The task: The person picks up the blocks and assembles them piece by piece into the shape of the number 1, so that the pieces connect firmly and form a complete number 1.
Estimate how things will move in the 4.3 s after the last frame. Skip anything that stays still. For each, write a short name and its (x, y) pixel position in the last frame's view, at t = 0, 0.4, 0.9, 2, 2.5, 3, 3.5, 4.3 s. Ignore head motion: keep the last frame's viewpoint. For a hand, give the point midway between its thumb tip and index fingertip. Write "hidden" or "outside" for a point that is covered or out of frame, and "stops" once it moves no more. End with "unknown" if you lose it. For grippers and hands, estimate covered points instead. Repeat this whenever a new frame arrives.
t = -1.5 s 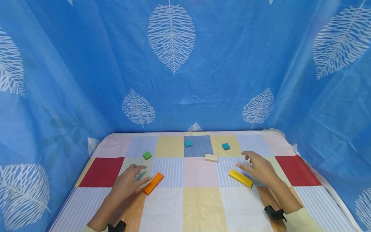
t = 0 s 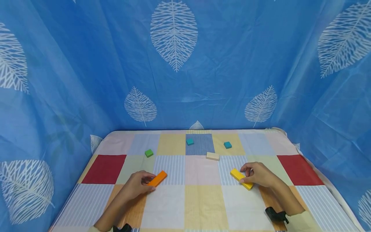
long orange block: (157, 180) (161, 183) (167, 186) (177, 185) (180, 184) (182, 185) (187, 186) (197, 194)
long yellow block: (242, 179) (241, 181) (239, 182) (235, 182) (230, 180) (228, 180) (227, 179) (218, 176)
left hand: (157, 184) (161, 186) (167, 188) (171, 188) (173, 186) (175, 186) (180, 187) (190, 195)
right hand: (242, 178) (240, 178) (238, 177) (235, 177) (231, 173) (228, 172) (227, 173) (219, 170)

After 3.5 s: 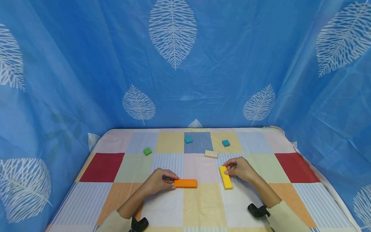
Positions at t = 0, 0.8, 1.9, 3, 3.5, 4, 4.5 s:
long orange block: (185, 184) (196, 192) (206, 194) (207, 190) stops
long yellow block: (225, 177) (216, 174) (207, 175) stops
left hand: (179, 185) (188, 192) (200, 197) (199, 190) stops
right hand: (226, 171) (218, 167) (208, 168) stops

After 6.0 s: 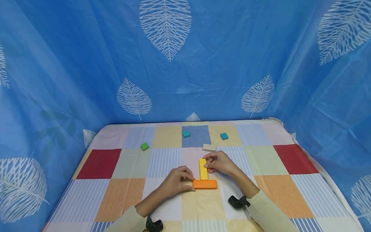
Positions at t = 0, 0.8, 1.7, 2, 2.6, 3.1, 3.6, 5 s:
right hand: (205, 163) (207, 159) (214, 152) (214, 148) (215, 144) (213, 148) (211, 147) (207, 146)

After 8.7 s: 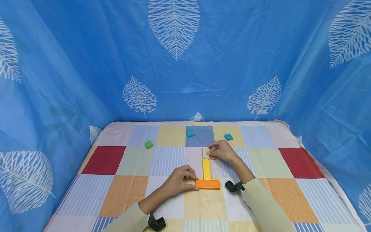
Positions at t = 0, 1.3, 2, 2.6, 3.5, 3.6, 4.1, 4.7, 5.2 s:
right hand: (209, 151) (209, 151) (208, 150) (216, 142) (230, 135) (232, 135) (235, 136) (232, 136) (231, 136)

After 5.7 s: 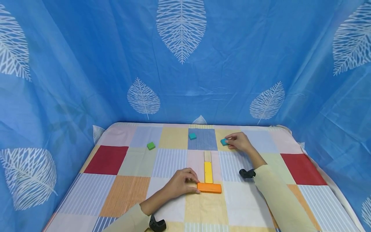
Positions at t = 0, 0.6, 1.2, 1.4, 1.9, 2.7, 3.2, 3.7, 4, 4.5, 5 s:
small teal block: (224, 142) (222, 142) (221, 142) (220, 142) (215, 143) (210, 145) stops
right hand: (228, 140) (224, 142) (224, 143) (223, 143) (218, 143) (212, 145) stops

